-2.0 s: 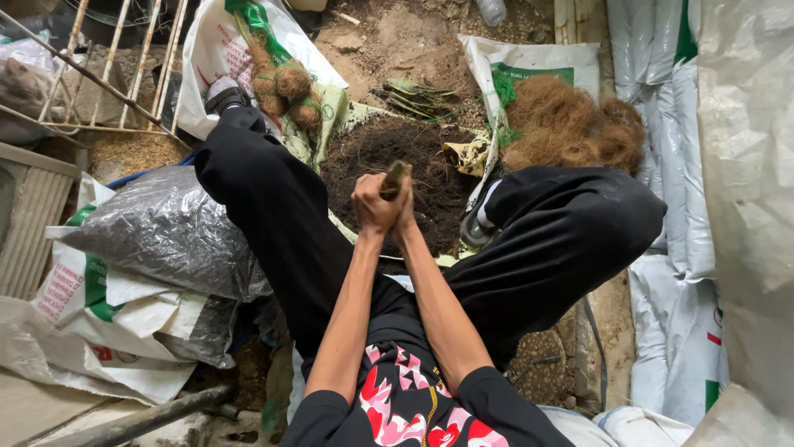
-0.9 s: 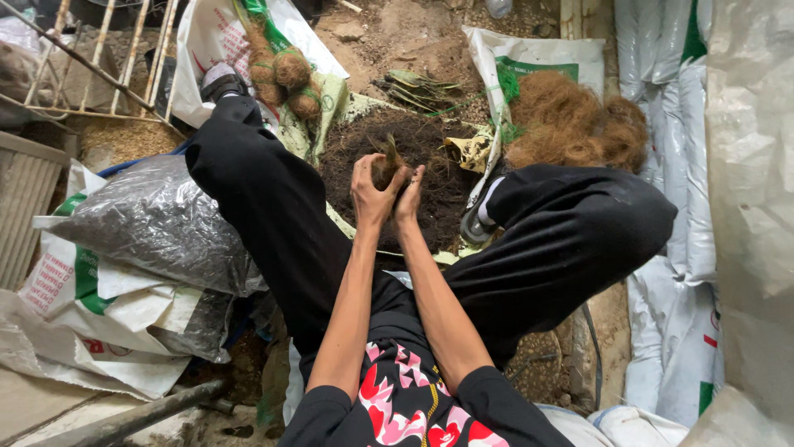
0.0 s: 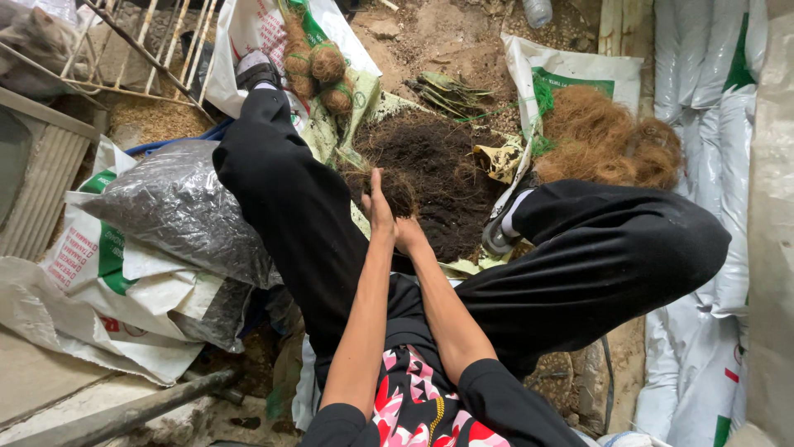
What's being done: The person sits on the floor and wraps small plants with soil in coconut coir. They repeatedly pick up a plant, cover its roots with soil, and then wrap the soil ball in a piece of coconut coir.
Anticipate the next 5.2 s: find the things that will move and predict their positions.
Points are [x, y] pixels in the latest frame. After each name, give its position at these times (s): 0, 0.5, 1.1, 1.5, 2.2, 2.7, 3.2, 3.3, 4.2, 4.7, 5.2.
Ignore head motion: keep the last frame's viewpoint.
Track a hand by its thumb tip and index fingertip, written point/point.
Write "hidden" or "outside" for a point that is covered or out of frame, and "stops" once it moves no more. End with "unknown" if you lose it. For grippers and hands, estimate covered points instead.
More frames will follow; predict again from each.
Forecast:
small plant with soil root ball: [387, 192] [387, 188] [398, 183] [399, 182] [401, 187] [383, 197] [385, 207] [383, 205] [404, 184] [405, 180] [397, 182]
left hand: [376, 173]/[375, 177] [363, 177]/[363, 176] [381, 175]/[387, 170] [405, 179]/[408, 175] [419, 188]/[409, 184] [397, 183]/[367, 185] [407, 206]/[386, 194] [406, 206]/[386, 192] [401, 178]/[395, 172] [391, 167]/[397, 161] [395, 166]/[400, 165]
right hand: [380, 228]/[383, 209] [454, 168]/[443, 174] [418, 171]/[410, 163] [416, 182]/[413, 164] [440, 183]/[432, 153] [447, 187]/[455, 174] [386, 213]/[409, 186] [378, 225]/[397, 193] [451, 152]/[440, 150] [416, 165]/[414, 150] [407, 178]/[409, 161]

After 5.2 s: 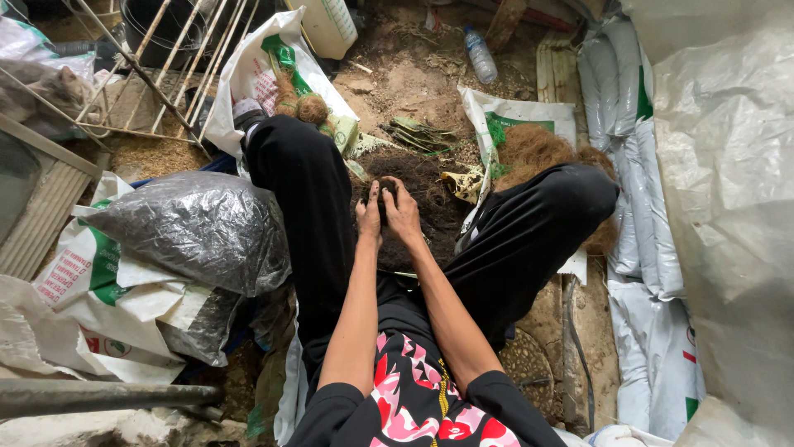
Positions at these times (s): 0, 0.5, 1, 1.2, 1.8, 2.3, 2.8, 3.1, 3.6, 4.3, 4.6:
left hand: [375, 186]/[379, 188] [370, 186]/[373, 191] [372, 190]/[363, 197] [370, 190]/[365, 196] [371, 194]/[367, 191] [349, 195]/[369, 192] [361, 188]/[364, 195] [357, 187]/[378, 182] [378, 191]/[386, 189] [352, 190]/[361, 190] [357, 192]/[369, 196]
right hand: [386, 190]/[387, 178] [379, 192]/[382, 186] [386, 191]/[384, 174] [393, 192]/[390, 176] [364, 234]/[376, 215] [384, 219]/[386, 216] [422, 161]/[406, 166] [402, 157]/[387, 159] [396, 172]/[391, 169] [393, 178]/[387, 175] [381, 187]/[378, 182]

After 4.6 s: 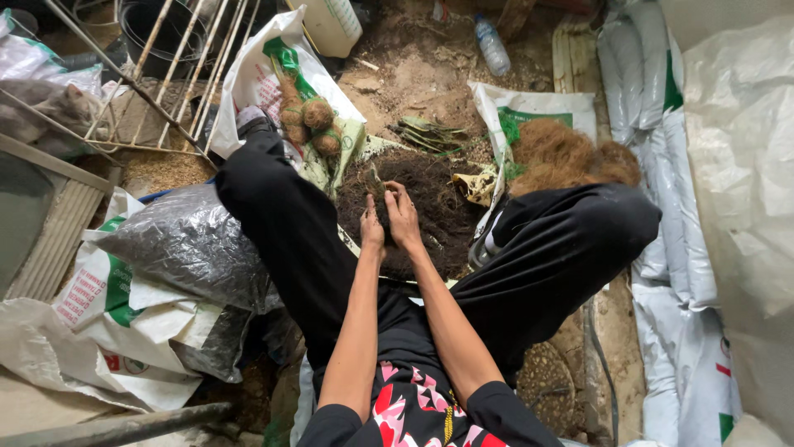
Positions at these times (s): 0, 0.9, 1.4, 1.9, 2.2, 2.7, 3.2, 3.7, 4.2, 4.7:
small plant with soil root ball: [382, 205] [373, 216] [384, 215] [395, 205] [392, 207] [394, 219] [393, 226] [392, 217] [388, 211] [381, 217]
left hand: [366, 197]/[380, 199] [354, 202]/[372, 204] [357, 206]/[380, 205] [376, 198]/[399, 189] [365, 197]/[389, 191] [389, 204]/[397, 202] [389, 200]/[375, 214] [380, 202]/[381, 200] [372, 200]/[390, 198] [378, 201]/[376, 203]
right hand: [392, 193]/[388, 186] [386, 229]/[391, 220] [428, 167]/[415, 172] [415, 164]/[400, 167] [427, 166]/[412, 168] [393, 224]/[401, 221] [385, 235]/[392, 235] [436, 178]/[418, 183] [398, 183]/[399, 179] [399, 190]/[395, 189]

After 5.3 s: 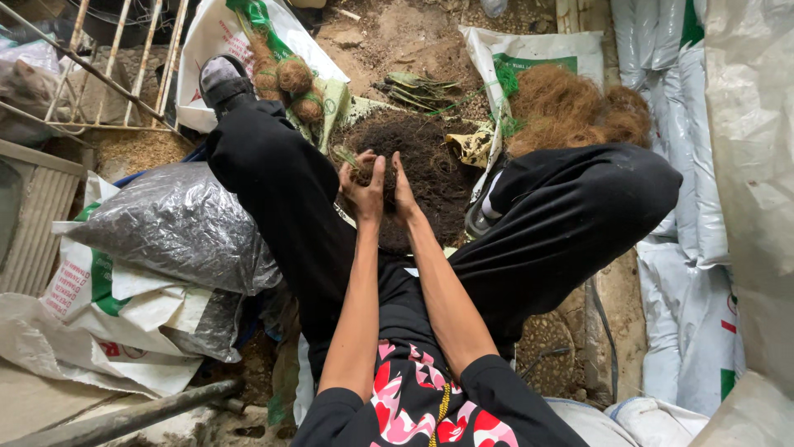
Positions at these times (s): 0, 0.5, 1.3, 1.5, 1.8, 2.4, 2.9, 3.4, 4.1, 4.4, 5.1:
small plant with soil root ball: [370, 175] [370, 181] [387, 164] [370, 159] [356, 179] [368, 182] [379, 178] [367, 175] [366, 175] [367, 172] [351, 180]
left hand: [381, 159]/[371, 160] [381, 157]/[376, 174] [408, 163]/[383, 158] [396, 163]/[355, 153] [367, 164]/[332, 175] [359, 162]/[340, 167] [363, 164]/[361, 164] [359, 165]/[365, 165] [350, 167]/[358, 162] [354, 169]/[369, 166] [328, 171]/[343, 164]
right hand: [400, 161]/[373, 169] [394, 159]/[374, 183] [425, 154]/[387, 166] [419, 150]/[385, 148] [395, 182]/[418, 173] [373, 236]/[371, 213] [407, 149]/[403, 145] [376, 170]/[370, 156] [380, 164]/[374, 151] [377, 167]/[374, 157] [403, 171]/[410, 162]

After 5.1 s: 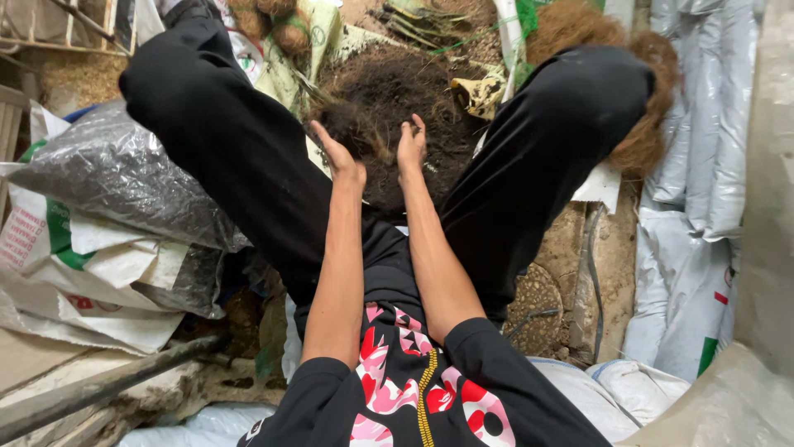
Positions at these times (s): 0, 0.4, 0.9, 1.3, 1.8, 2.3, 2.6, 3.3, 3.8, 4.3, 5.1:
small plant with soil root ball: [346, 132] [337, 135] [346, 144] [364, 131] [380, 123] [369, 124] [355, 125] [369, 127] [366, 130] [352, 126] [367, 123]
left hand: [320, 120]/[338, 113] [302, 122]/[323, 105] [341, 122]/[337, 119] [333, 118]/[339, 119] [372, 118]/[378, 111] [371, 125]/[371, 114] [354, 118]/[364, 114] [349, 118]/[371, 107] [357, 124]/[384, 113] [356, 115]/[351, 112] [385, 114]/[368, 117]
right hand: [403, 124]/[411, 114] [350, 154]/[368, 117] [355, 159]/[359, 145] [424, 94]/[416, 106] [396, 83]/[393, 79] [376, 94]/[377, 86] [351, 119]/[353, 109] [385, 81]/[374, 79] [368, 93]/[366, 90] [380, 99]/[366, 96] [390, 108]/[362, 121]

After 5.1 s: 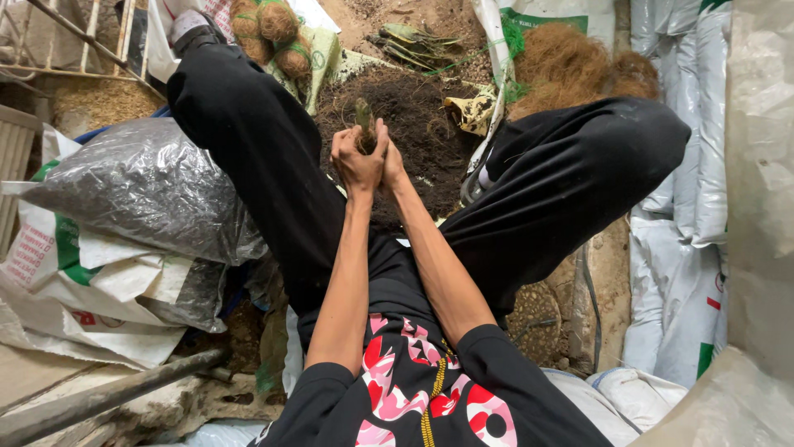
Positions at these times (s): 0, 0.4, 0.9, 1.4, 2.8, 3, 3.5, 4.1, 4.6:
small plant with soil root ball: [365, 137] [364, 137] [343, 135] [341, 157] [366, 141] [364, 139] [363, 139] [343, 135] [355, 140]
left hand: [383, 128]/[366, 131] [384, 127]/[371, 132] [363, 126]/[320, 125] [333, 141]/[321, 151] [343, 126]/[365, 118] [337, 130]/[357, 128] [344, 126]/[360, 123] [358, 131]/[339, 122] [344, 126]/[352, 129]
right hand: [387, 123]/[359, 135] [388, 124]/[359, 126] [395, 121]/[384, 109] [371, 164]/[397, 125] [381, 102]/[374, 97] [375, 104]/[370, 97] [376, 112]/[373, 113] [366, 126]/[361, 114] [366, 122]/[355, 115]

